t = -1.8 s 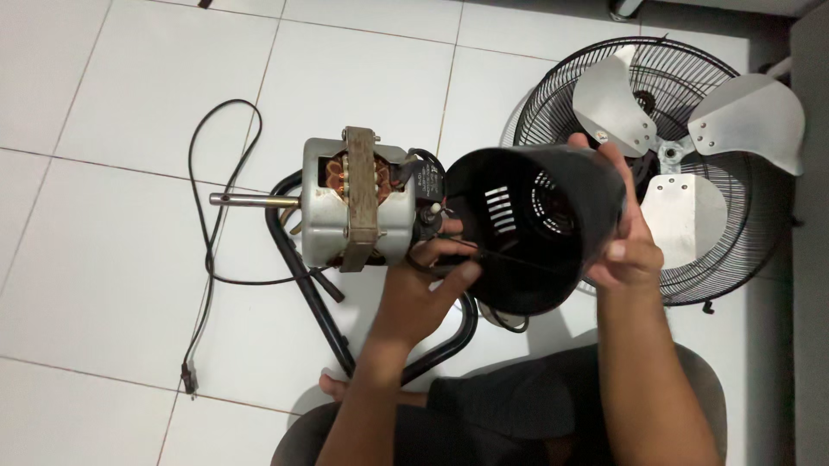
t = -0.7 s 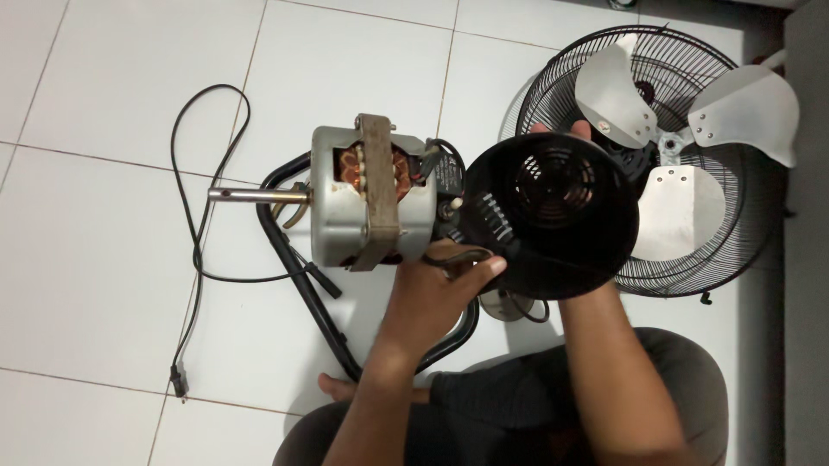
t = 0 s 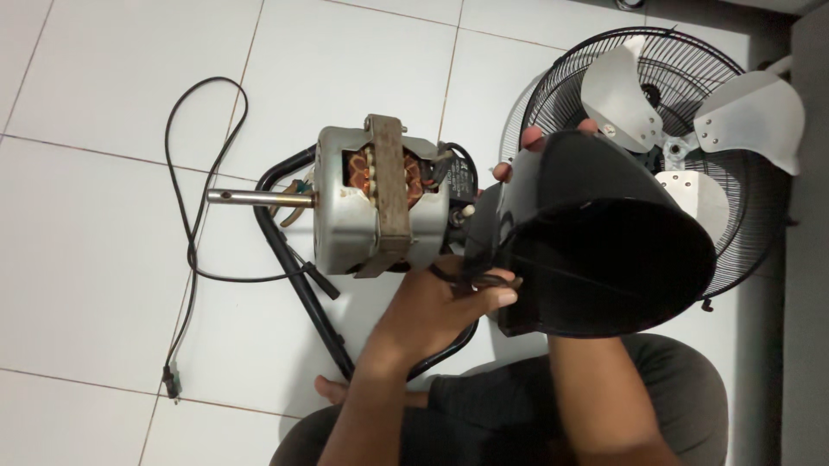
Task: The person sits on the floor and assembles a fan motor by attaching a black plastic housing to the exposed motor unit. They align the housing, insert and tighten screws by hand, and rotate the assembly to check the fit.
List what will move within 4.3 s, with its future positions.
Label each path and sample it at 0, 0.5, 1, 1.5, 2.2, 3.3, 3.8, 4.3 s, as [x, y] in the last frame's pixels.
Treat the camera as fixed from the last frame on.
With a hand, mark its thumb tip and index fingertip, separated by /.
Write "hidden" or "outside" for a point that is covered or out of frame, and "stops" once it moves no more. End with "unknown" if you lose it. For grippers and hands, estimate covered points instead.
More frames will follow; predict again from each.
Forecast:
black plastic motor housing: [596, 238] [585, 239] [583, 242] [592, 234] [533, 208] [586, 252] [587, 266] [584, 258]
silver fan motor: [382, 198] [379, 199] [387, 197] [379, 202] [351, 198] [368, 207] [374, 189] [354, 209]
sleeved motor wire bundle: [477, 278] [476, 269] [479, 275] [476, 278] [462, 254] [466, 273] [473, 264] [459, 273]
left hand: [509, 294]/[506, 279] [505, 281]/[496, 268] [501, 289]/[482, 288] [501, 292]/[504, 282] [484, 274]/[482, 266] [495, 296]/[501, 282] [493, 288]/[491, 277] [500, 297]/[491, 276]
right hand: [601, 180]/[562, 109] [595, 180]/[568, 114] [575, 183]/[558, 125] [559, 215]/[557, 164] [509, 291]/[508, 289] [678, 272]/[600, 206] [691, 276]/[606, 201] [673, 233]/[596, 184]

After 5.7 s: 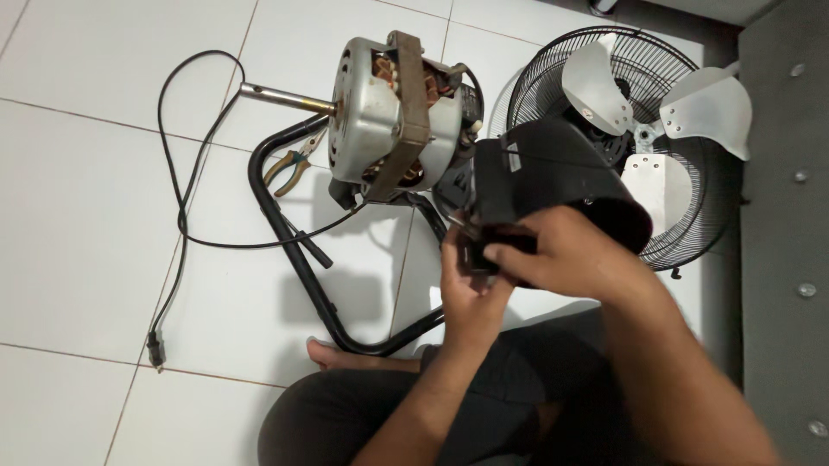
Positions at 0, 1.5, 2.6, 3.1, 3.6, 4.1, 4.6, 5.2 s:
black plastic motor housing: [551, 192] [559, 207] [582, 200] [586, 201] [586, 204] [581, 204] [584, 204] [576, 205]
sleeved motor wire bundle: [459, 223] [478, 219] [488, 212] [486, 216] [484, 229] [480, 228] [482, 228] [474, 230]
left hand: [516, 264]/[471, 215] [491, 242]/[484, 231] [496, 249]/[496, 242] [492, 248]/[492, 240] [496, 253]/[493, 241] [494, 254]/[492, 243] [499, 254]/[492, 239] [488, 251]/[485, 242]
right hand: [496, 258]/[510, 255] [500, 243]/[496, 219] [511, 240]/[506, 219] [508, 235]/[501, 215] [512, 241]/[505, 222] [507, 245]/[502, 227] [513, 242]/[504, 233] [512, 237]/[505, 224]

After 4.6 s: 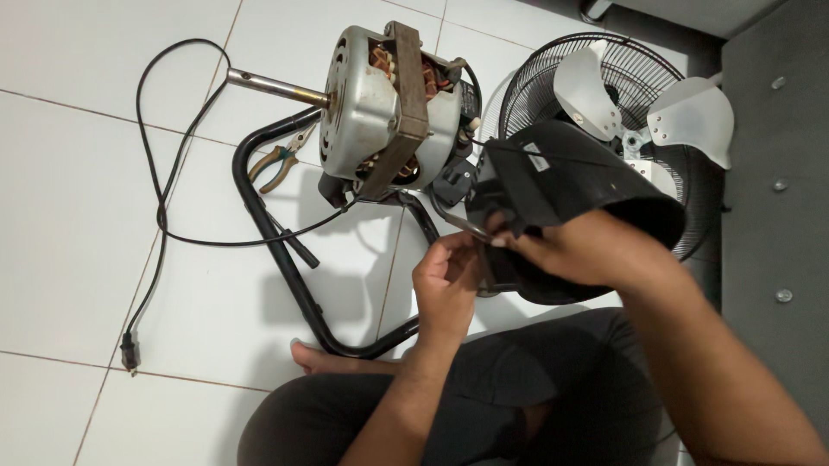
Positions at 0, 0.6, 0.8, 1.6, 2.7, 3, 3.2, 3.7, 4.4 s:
black plastic motor housing: [570, 205] [562, 206] [562, 207] [554, 212] [554, 209] [560, 214] [560, 208] [558, 214] [557, 220]
sleeved motor wire bundle: [469, 229] [460, 231] [459, 231] [444, 231] [452, 218] [454, 224] [453, 219] [456, 222] [451, 231]
left hand: [486, 254]/[479, 240] [474, 251]/[471, 243] [476, 251]/[473, 242] [461, 251]/[460, 243] [470, 260]/[471, 246] [467, 256]/[471, 245] [470, 258]/[474, 246] [465, 258]/[470, 249] [458, 261]/[468, 255]
right hand: [501, 242]/[492, 233] [499, 237]/[492, 224] [497, 238]/[490, 225] [476, 261]/[483, 235] [482, 245]/[480, 229] [483, 248]/[478, 230] [480, 251]/[478, 230] [482, 258]/[479, 235] [498, 257]/[483, 245]

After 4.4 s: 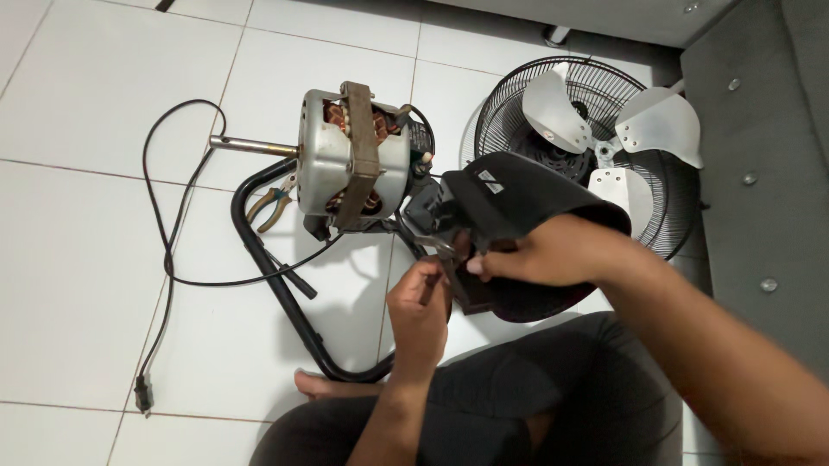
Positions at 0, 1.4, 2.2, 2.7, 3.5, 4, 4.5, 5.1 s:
black plastic motor housing: [534, 230] [537, 224] [544, 226] [539, 225] [551, 223] [550, 221] stops
left hand: [449, 275]/[457, 269] [456, 270]/[446, 244] [457, 270]/[453, 253] [462, 270]/[454, 254] [475, 271]/[473, 264] [468, 272]/[468, 254] [467, 274]/[466, 263] [473, 271]/[473, 256]
right hand: [478, 268]/[466, 259] [464, 267]/[461, 242] [481, 255]/[478, 250] [464, 260]/[467, 249] [473, 274]/[473, 256] [478, 263]/[491, 259] [480, 268]/[480, 254] [477, 257]/[479, 244]

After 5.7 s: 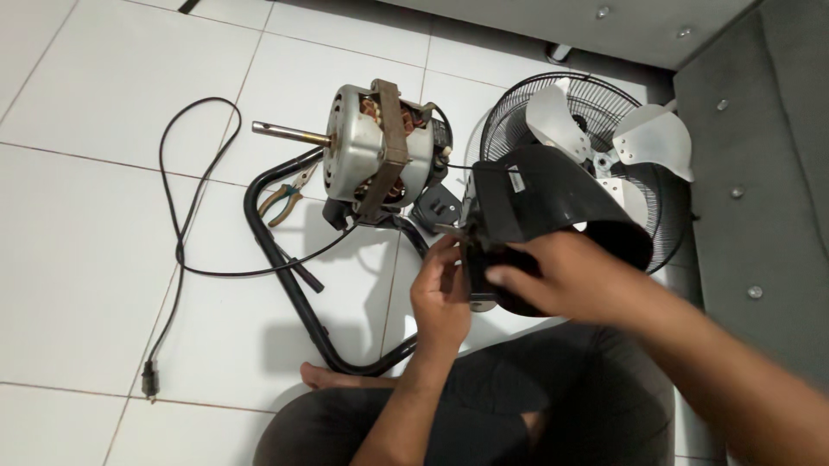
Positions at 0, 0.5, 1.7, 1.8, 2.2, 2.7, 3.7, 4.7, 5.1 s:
black plastic motor housing: [554, 225] [552, 222] [526, 204] [525, 202] [522, 209] [520, 215] [498, 216] [535, 198] [531, 200]
sleeved motor wire bundle: [452, 232] [455, 235] [483, 253] [482, 251] [480, 250] [485, 249] [484, 249] [468, 242] [471, 254]
left hand: [469, 262]/[468, 247] [468, 262]/[464, 246] [488, 274]/[480, 257] [488, 273]/[482, 255] [493, 273]/[479, 250] [497, 271]/[484, 253] [503, 270]/[480, 246] [475, 252]/[468, 251] [456, 253]/[467, 249]
right hand: [510, 285]/[506, 263] [541, 291]/[525, 265] [543, 237]/[542, 210] [540, 238]/[537, 211] [540, 236]/[544, 207] [544, 232]/[542, 216] [541, 229]/[535, 222] [525, 262]/[538, 251] [525, 259]/[540, 244]

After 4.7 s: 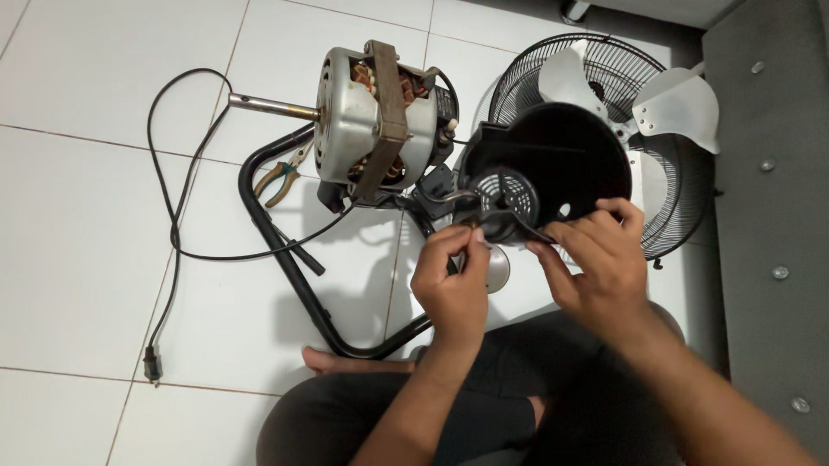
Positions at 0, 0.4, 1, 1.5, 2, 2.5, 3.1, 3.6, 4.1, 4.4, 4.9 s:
black plastic motor housing: [544, 175] [540, 177] [543, 178] [541, 173] [542, 171] [539, 175] [540, 176] [540, 171] [534, 171] [529, 172] [549, 218]
sleeved motor wire bundle: [471, 224] [475, 236] [473, 231] [473, 233] [471, 235] [465, 231] [465, 232] [465, 237] [464, 235] [460, 226] [446, 218]
left hand: [478, 234]/[471, 233] [459, 235]/[471, 231] [464, 226]/[472, 230] [465, 245]/[475, 232] [459, 246]/[469, 228] [474, 232]/[464, 229] [477, 234]/[464, 232] [484, 244]/[460, 226] [476, 250]/[464, 230] [457, 235]/[463, 232] [455, 253]/[450, 231]
right hand: [532, 244]/[546, 232] [532, 241]/[548, 225] [530, 241]/[544, 228] [529, 237]/[543, 222] [532, 239]/[543, 224] [525, 241]/[536, 227] [523, 242]/[535, 228] [525, 238]/[534, 226] [524, 240]/[535, 224] [528, 243]/[533, 227] [512, 278]/[510, 264]

